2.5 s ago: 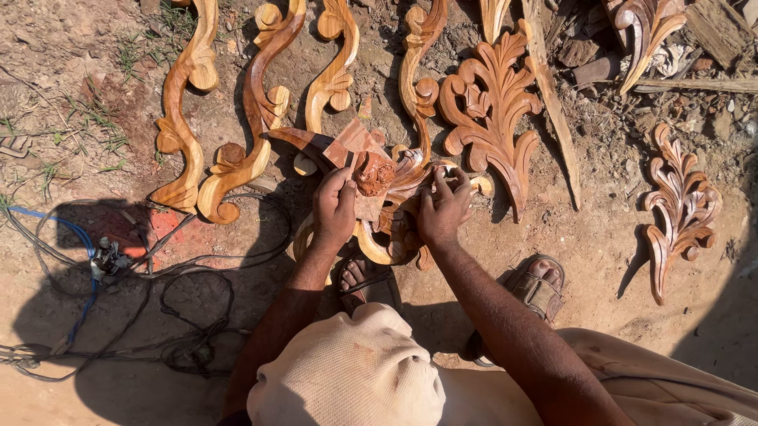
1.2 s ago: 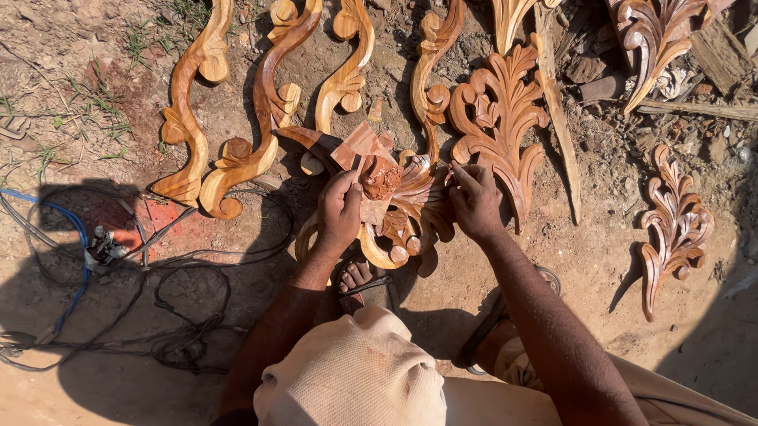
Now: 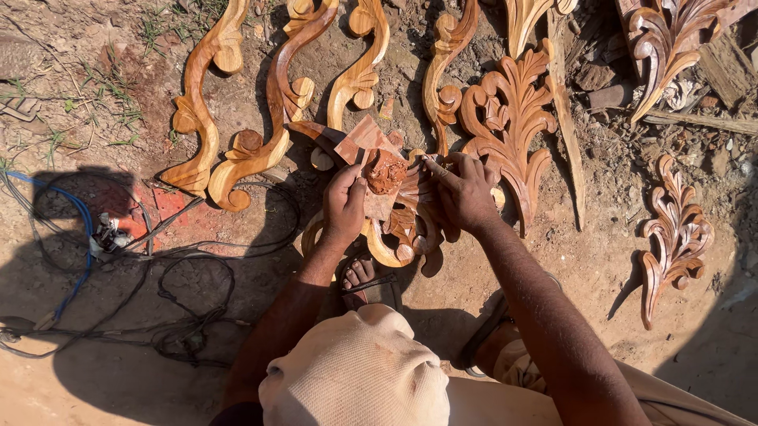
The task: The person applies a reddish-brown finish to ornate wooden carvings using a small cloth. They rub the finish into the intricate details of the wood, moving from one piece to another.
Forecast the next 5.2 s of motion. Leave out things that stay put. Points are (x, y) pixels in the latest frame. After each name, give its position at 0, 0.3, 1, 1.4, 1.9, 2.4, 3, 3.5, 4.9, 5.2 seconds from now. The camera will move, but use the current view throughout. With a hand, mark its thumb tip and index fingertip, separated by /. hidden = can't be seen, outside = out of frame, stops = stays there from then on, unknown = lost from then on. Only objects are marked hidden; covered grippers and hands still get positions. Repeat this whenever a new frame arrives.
small board with reddish-brown paste: (378, 167) (377, 169) (378, 170) (377, 171) (379, 170) (379, 171) (379, 173) (377, 171) (256, 144) (258, 140)
left hand: (361, 180)/(367, 166) (360, 181)/(365, 168) (360, 182)/(364, 169) (361, 182)/(365, 168) (362, 181)/(364, 168) (362, 181)/(364, 168) (361, 182)/(364, 170) (361, 182)/(365, 169) (244, 165)/(241, 150) (246, 163)/(244, 144)
right hand: (441, 184)/(425, 163) (451, 186)/(435, 168) (445, 186)/(431, 161) (447, 183)/(429, 163) (442, 186)/(432, 162) (440, 186)/(421, 163) (442, 183)/(428, 163) (446, 178)/(433, 165) (459, 167)/(458, 162) (472, 191)/(474, 176)

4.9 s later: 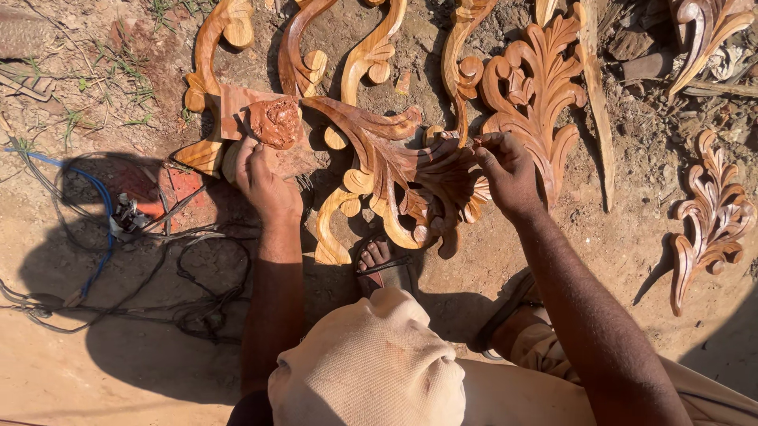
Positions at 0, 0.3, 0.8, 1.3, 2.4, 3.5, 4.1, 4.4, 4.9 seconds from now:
small board with reddish-brown paste: (268, 127) (269, 122) (277, 124) (283, 132) (288, 132) (262, 137) (283, 123) stops
left hand: (256, 148)/(253, 132) (258, 146)/(256, 126) (266, 146)/(264, 128) (271, 151)/(268, 135) (277, 151)/(276, 132) (255, 159)/(251, 139) (272, 142)/(271, 123) (270, 145)/(265, 127) (268, 146)/(264, 131)
right hand: (478, 149)/(477, 144) (491, 174)/(494, 159) (480, 214)/(485, 196) (443, 266)/(428, 254) (423, 265)/(409, 255) (391, 179)/(402, 140) (476, 183)/(500, 157) (470, 181)/(492, 160) (473, 177)/(485, 162)

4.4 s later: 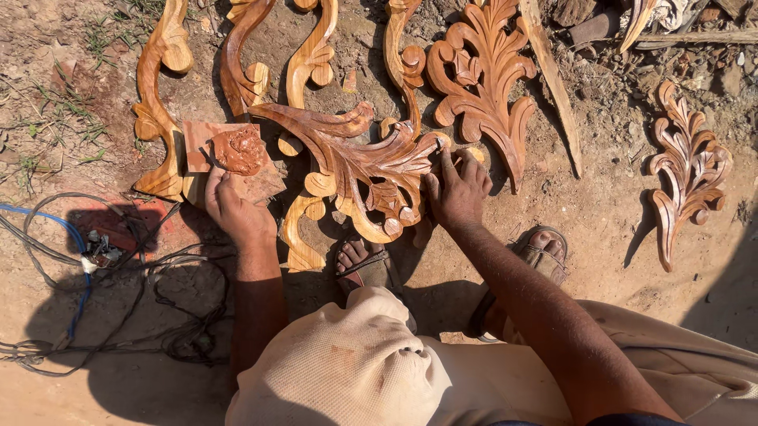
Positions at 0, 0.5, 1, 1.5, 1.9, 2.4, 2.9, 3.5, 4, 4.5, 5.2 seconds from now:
small board with reddish-brown paste: (233, 157) (232, 159) (236, 161) (251, 163) (248, 162) (247, 164) (246, 165) (245, 168) (244, 166) (242, 163) (249, 153)
curved leaf carving with pale scroll tips: (359, 164) (359, 164) (359, 164) (359, 164) (359, 164) (359, 164) (359, 164) (359, 164) (359, 164) (354, 159) (517, 138)
left hand: (225, 178)/(219, 162) (224, 180)/(219, 166) (225, 181)/(220, 167) (240, 182)/(237, 170) (237, 179)/(234, 166) (236, 182)/(235, 165) (235, 183)/(233, 167) (236, 185)/(236, 167) (234, 184)/(232, 170) (232, 183)/(228, 171) (238, 173)/(233, 157)
right hand: (429, 175)/(446, 150) (430, 170)/(440, 153) (436, 165)/(453, 150) (448, 159)/(456, 126) (445, 162)/(445, 131) (436, 151)/(432, 134) (432, 145)/(434, 135) (431, 142)/(428, 125) (439, 127)/(434, 101) (439, 148)/(452, 110) (627, 118)/(636, 107)

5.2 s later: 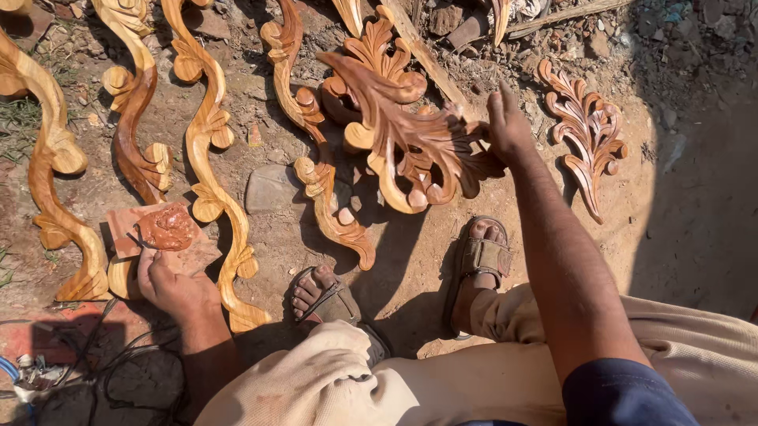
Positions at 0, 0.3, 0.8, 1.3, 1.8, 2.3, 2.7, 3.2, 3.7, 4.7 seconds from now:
small board with reddish-brown paste: (163, 234) (158, 225) (179, 226) (173, 236) (189, 242) (186, 250) (112, 318) (88, 324) (97, 402) (207, 168)
curved leaf carving with pale scroll tips: (409, 140) (571, 122) (555, 45) stops
reddish leaf carving with central flower: (379, 65) (379, 65) (379, 65) (379, 65) (369, 95) (377, 92) (424, 49) (350, 210) (280, 235) (258, 201)
left hand: (157, 257)/(149, 244) (154, 248)/(146, 229) (172, 249)/(163, 235) (169, 259)/(162, 243) (184, 263)/(176, 245) (179, 272)/(172, 256) (115, 346)/(104, 328) (99, 354)/(85, 335) outside/(108, 403) (184, 185)/(190, 180)
right hand: (497, 93)/(506, 80) (619, 157)/(639, 178) (347, 176)/(350, 172) (389, 143)/(394, 136) (419, 118)/(450, 98) (426, 96)/(449, 92) (475, 22)/outside (356, 152)/(335, 106) (331, 177)/(310, 158) (352, 195)/(310, 197)

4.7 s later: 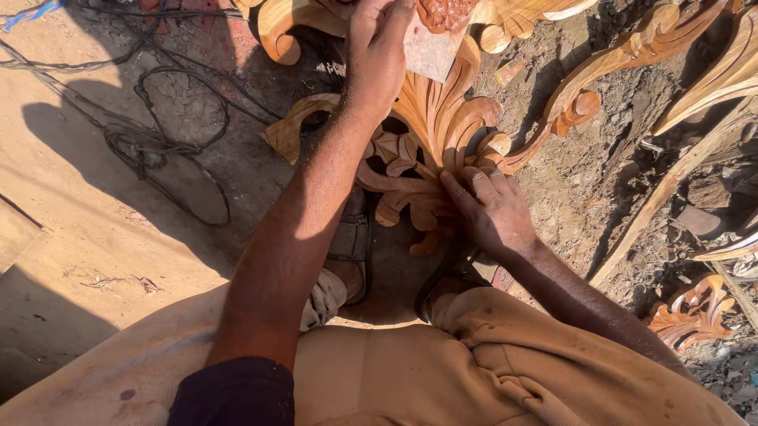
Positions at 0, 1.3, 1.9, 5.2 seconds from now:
reddish leaf carving with central flower: (432, 142) (432, 142) (432, 142) (419, 130)
right hand: (463, 211)/(445, 168) (435, 204)/(421, 174) (404, 202)/(399, 172) (492, 185)/(526, 157)

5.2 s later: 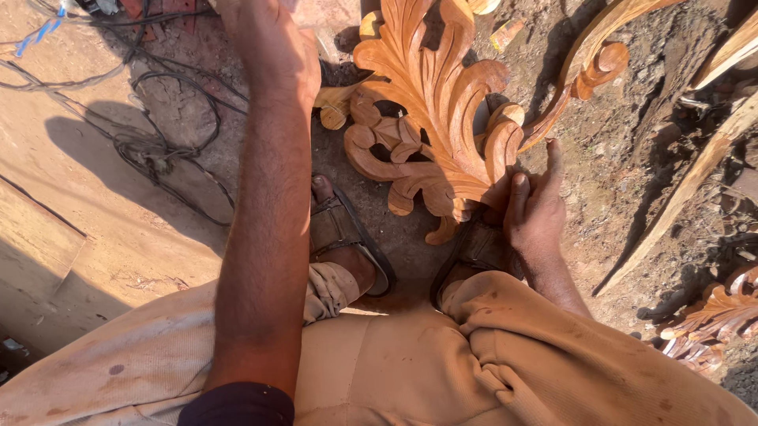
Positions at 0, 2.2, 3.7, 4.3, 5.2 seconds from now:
small board with reddish-brown paste: hidden outside outside (432, 22) (432, 29)
reddish leaf carving with central flower: (432, 124) outside (689, 222) stops
glossy dark leaf carving with pale stem: outside outside outside (525, 136) (553, 115)
right hand: (521, 177)/(559, 144) (678, 299)/(754, 348) outside (538, 244)/(594, 218) (539, 189)/(564, 163)

